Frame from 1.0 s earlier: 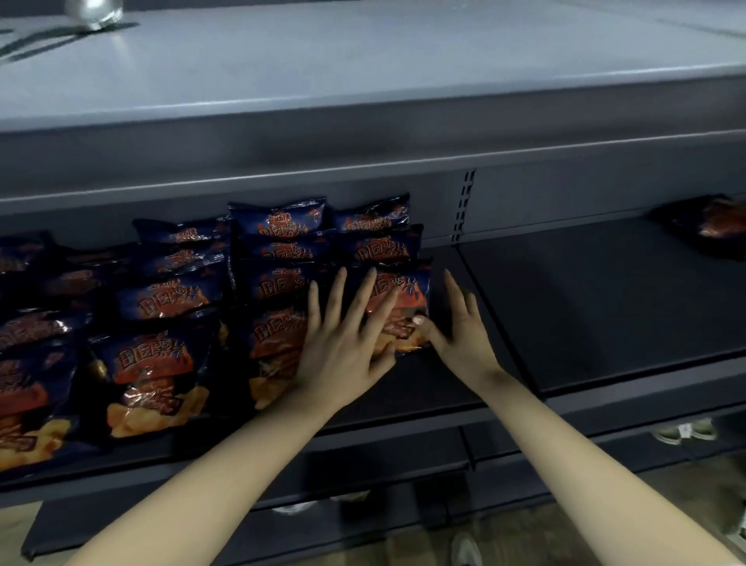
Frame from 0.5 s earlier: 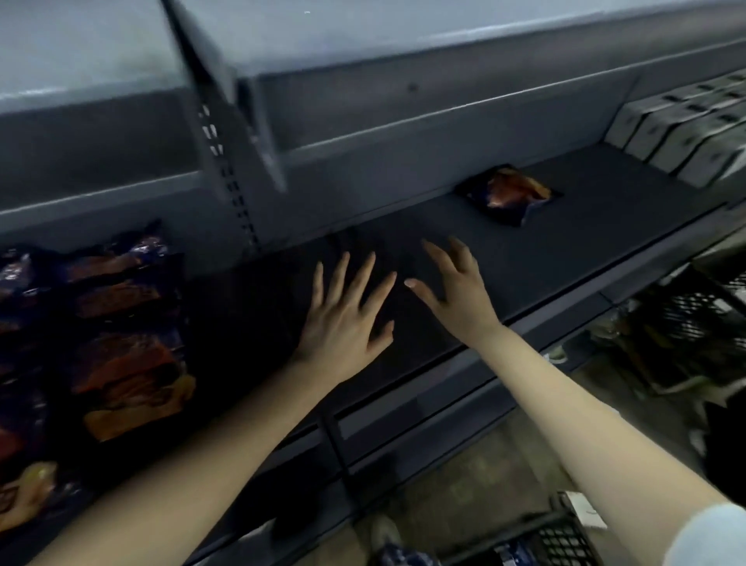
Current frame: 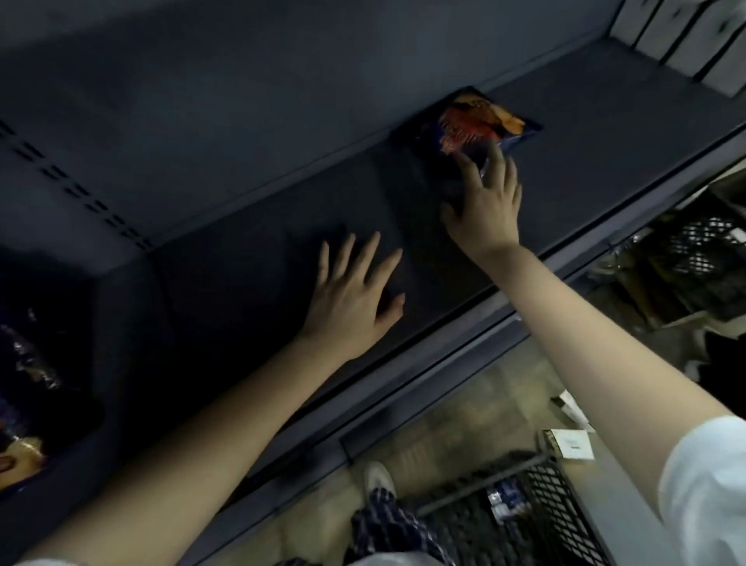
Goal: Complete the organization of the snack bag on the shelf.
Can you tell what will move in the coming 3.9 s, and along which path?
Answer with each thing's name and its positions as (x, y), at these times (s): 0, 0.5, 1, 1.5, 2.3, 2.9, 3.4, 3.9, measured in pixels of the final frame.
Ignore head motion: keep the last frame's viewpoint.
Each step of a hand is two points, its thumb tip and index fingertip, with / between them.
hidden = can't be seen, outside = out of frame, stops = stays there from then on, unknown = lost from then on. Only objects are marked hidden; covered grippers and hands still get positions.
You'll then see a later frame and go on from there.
blue and orange snack bag: (472, 128) (472, 123) (467, 130) (401, 194) outside outside outside outside
left hand: (400, 296)/(392, 250) (401, 298)/(395, 255) (400, 299)/(393, 254) (361, 269)/(338, 234) outside outside (4, 552)/outside (1, 544)/outside
right hand: (450, 206)/(462, 152) (452, 166)/(457, 127) (462, 170)/(454, 133) (396, 243)/(388, 196) outside outside outside outside

